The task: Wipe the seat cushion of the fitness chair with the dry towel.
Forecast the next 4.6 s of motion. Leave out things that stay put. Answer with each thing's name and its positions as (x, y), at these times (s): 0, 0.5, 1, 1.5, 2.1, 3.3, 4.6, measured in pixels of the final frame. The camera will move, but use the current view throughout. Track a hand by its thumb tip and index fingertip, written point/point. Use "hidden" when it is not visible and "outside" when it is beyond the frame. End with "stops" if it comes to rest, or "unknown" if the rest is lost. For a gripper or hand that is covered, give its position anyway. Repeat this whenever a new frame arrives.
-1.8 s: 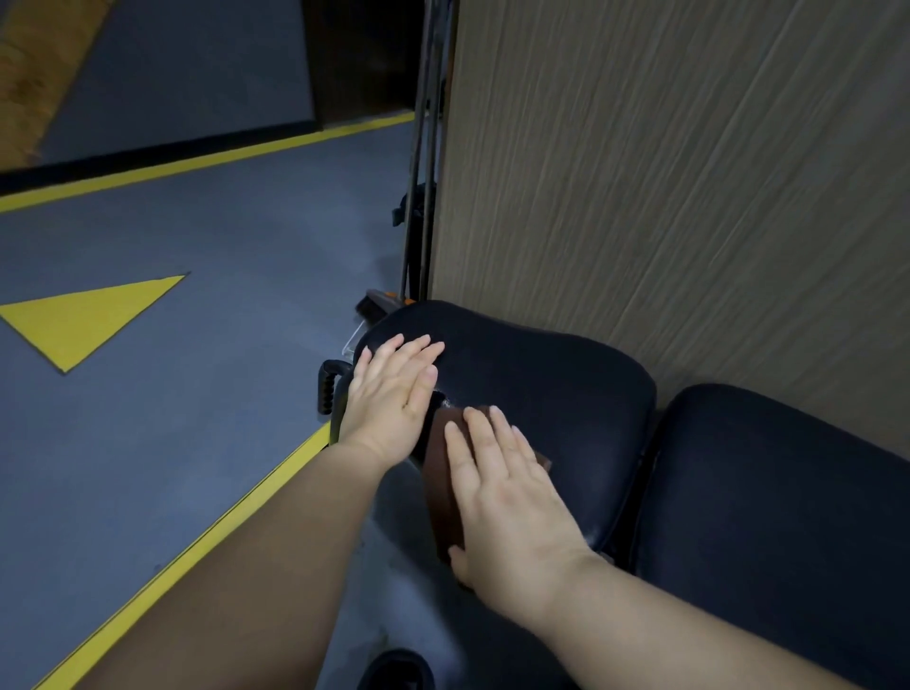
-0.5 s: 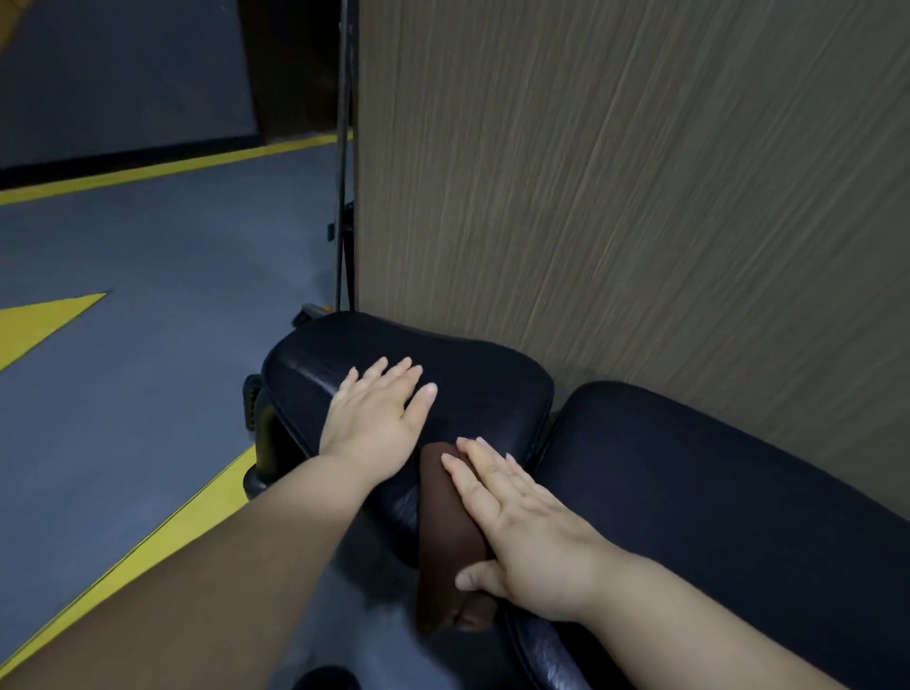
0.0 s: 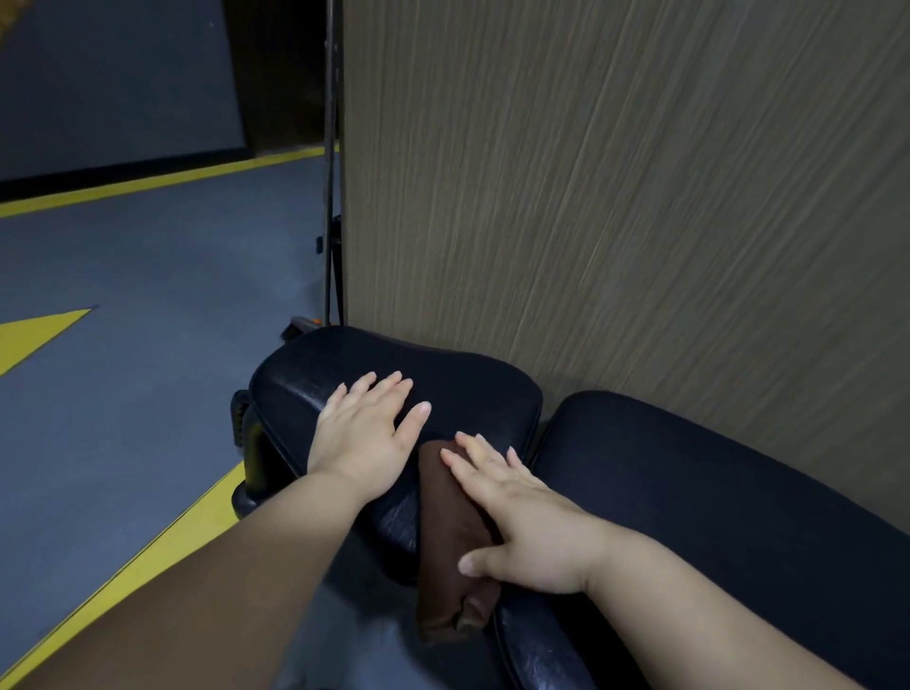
brown towel: (455, 538) (458, 502) (491, 448) (509, 412) (454, 488) (415, 473) (393, 374)
left hand: (420, 400)/(409, 372) (418, 395)/(413, 371) (420, 397)/(415, 370) (418, 399)/(413, 373) (400, 389)/(414, 372) (327, 403)/(307, 365) (305, 410)/(299, 372)
right hand: (456, 559)/(444, 438) (437, 458)/(469, 410) (488, 387)/(511, 358) (506, 367)/(524, 346) (411, 563)/(432, 503) (394, 475)/(375, 425) (375, 346)/(375, 316)

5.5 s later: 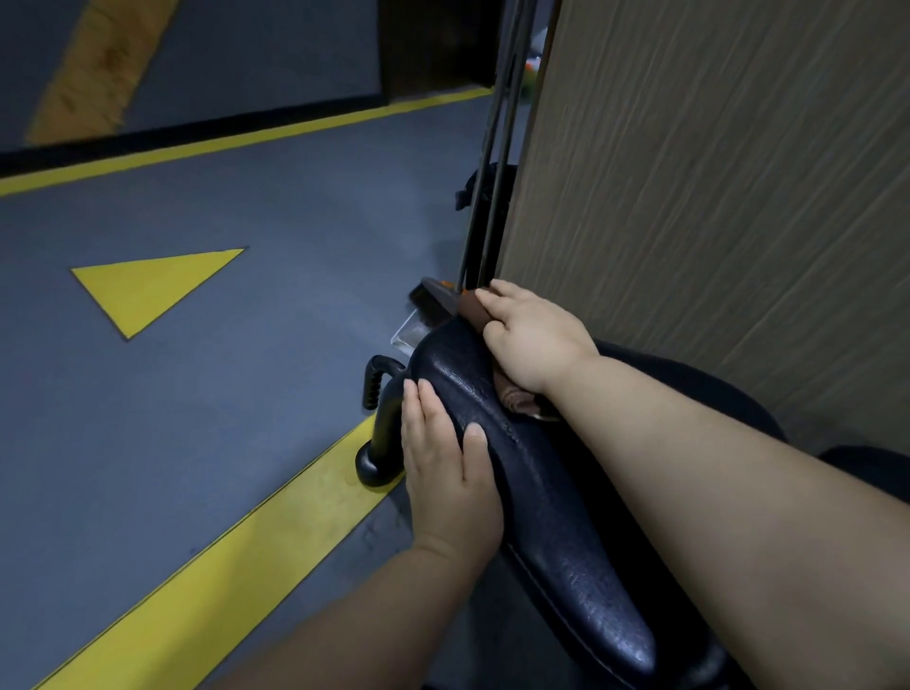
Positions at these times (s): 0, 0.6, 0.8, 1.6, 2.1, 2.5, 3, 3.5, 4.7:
brown towel: (506, 359) (668, 420) (657, 454) outside outside outside hidden outside hidden
left hand: (470, 426)/(417, 374) (501, 409)/(467, 357) (504, 412)/(471, 359) outside/(814, 603) outside/(823, 630) outside outside outside outside
right hand: (491, 318)/(474, 282) (667, 375)/(677, 340) (632, 420)/(647, 368) outside outside outside unknown

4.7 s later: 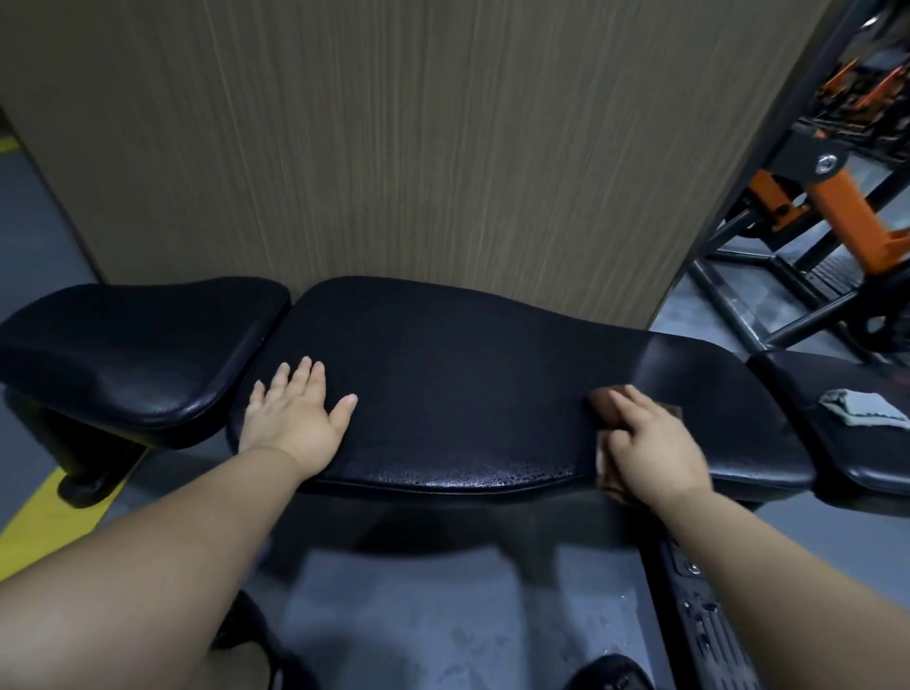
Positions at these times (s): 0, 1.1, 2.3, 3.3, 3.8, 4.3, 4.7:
brown towel: (626, 441) (625, 432) (681, 473) (691, 351) (684, 439) (649, 365) (626, 354)
left hand: (347, 391)/(313, 359) (479, 422)/(453, 381) (593, 429)/(578, 385) (678, 417)/(669, 378) (639, 389)/(627, 360) (611, 378)/(602, 346) (599, 373)/(589, 344)
right hand: (613, 432)/(603, 391) (614, 420)/(610, 385) (671, 463)/(663, 413) (688, 341)/(686, 323) (674, 432)/(661, 388) (644, 350)/(635, 324) (623, 340)/(618, 315)

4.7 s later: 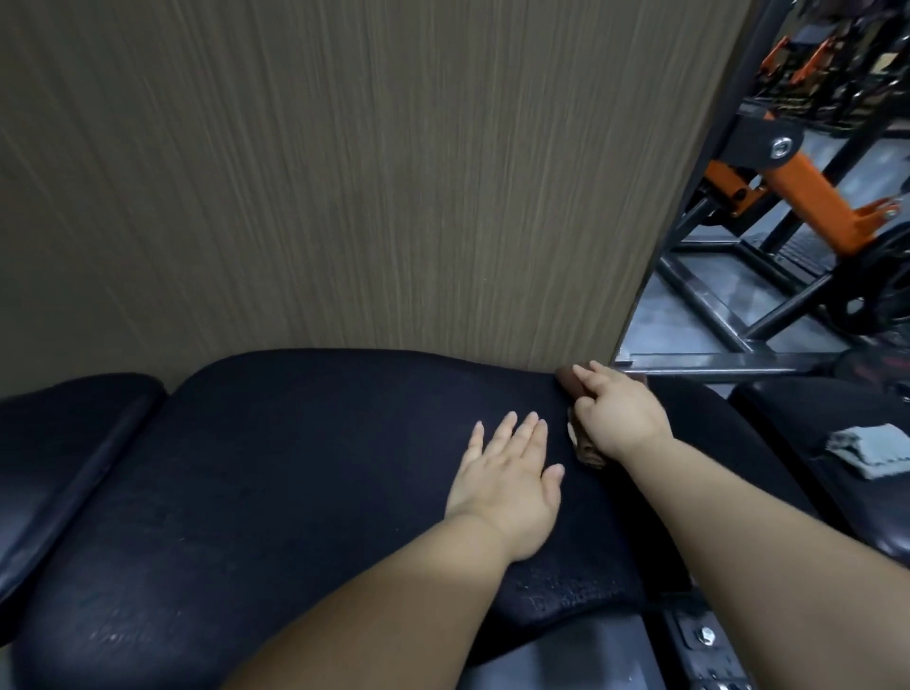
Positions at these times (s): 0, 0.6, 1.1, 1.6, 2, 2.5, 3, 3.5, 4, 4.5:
brown towel: (590, 413) (550, 511) (489, 404) (484, 606) (429, 447) (399, 425) (331, 610) (298, 425) (287, 436) (260, 631)
left hand: (554, 459)/(540, 413) (467, 472)/(458, 422) (461, 469)/(454, 421) (368, 490)/(363, 442) (343, 485)/(338, 434) (334, 482)/(333, 434) (221, 491)/(231, 441) (221, 485)/(225, 435) (209, 476)/(213, 429) (214, 483)/(207, 442)
right hand: (583, 397)/(575, 363) (536, 491)/(514, 437) (484, 387)/(481, 354) (469, 601)/(447, 522) (411, 431)/(408, 390) (384, 414)/(383, 375) (306, 603)/(291, 523) (281, 409)/(278, 375) (267, 424)/(264, 386) (242, 618)/(215, 547)

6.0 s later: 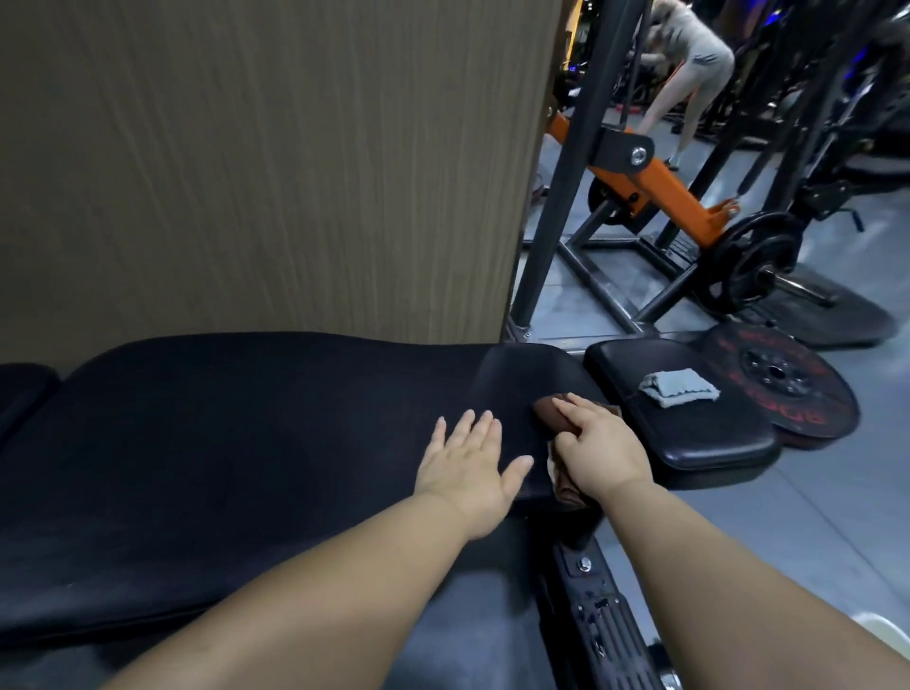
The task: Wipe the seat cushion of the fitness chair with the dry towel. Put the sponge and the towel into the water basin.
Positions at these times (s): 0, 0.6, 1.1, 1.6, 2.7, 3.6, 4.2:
brown towel: (572, 448) (627, 454) (723, 448) (675, 432) (644, 408) (714, 433) (652, 409)
small gray sponge cloth: (678, 387) (678, 387) (690, 384) (589, 381) stops
left hand: (522, 453)/(495, 413) (622, 341)/(618, 371) (677, 381)/(668, 367) (580, 378)/(576, 373) (602, 397)/(590, 379) (604, 397)/(589, 381) (610, 396)/(593, 379)
right hand: (565, 434)/(553, 396) (622, 422)/(612, 425) (730, 434)/(692, 401) (681, 416)/(652, 383) (642, 396)/(622, 367) (715, 422)/(696, 392) (651, 390)/(636, 362)

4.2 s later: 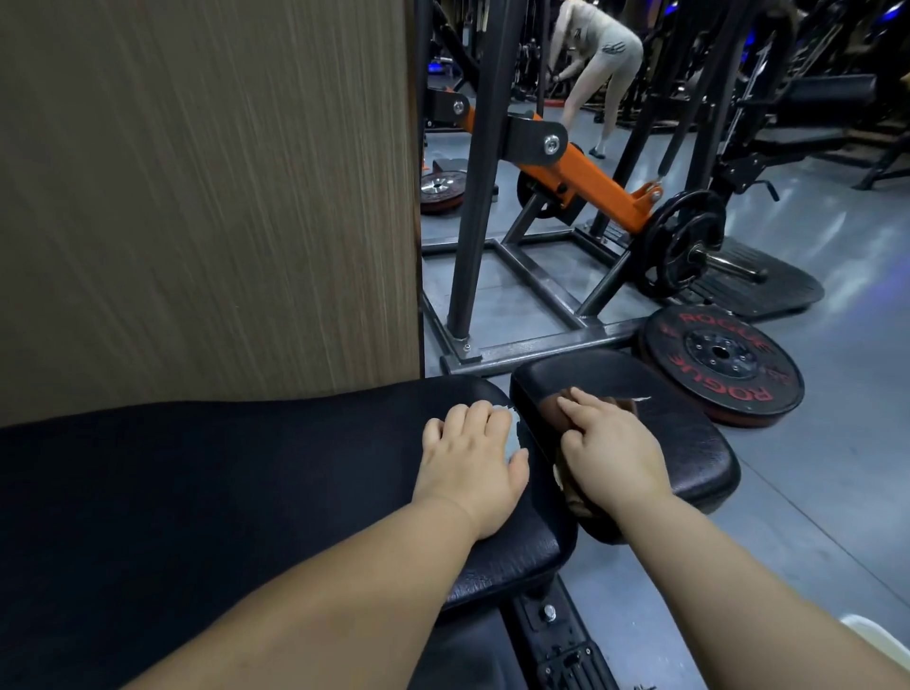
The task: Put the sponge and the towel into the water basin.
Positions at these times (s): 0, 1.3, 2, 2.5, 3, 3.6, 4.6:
brown towel: (583, 448) (603, 376) (657, 518) (672, 521) (634, 513) (572, 488) (855, 638)
small gray sponge cloth: (506, 434) (527, 439) (531, 445) (652, 442) (641, 468) (603, 441) outside
left hand: (525, 449)/(510, 421) (549, 454)/(534, 419) (513, 448)/(511, 440) (625, 439)/(622, 446) (613, 421)/(606, 416) (619, 410)/(599, 430) outside/(874, 525)
right hand: (578, 425)/(558, 390) (605, 361)/(593, 341) (668, 504)/(646, 453) (684, 507)/(661, 479) (674, 479)/(612, 421) (654, 351)/(575, 388) outside/(887, 536)

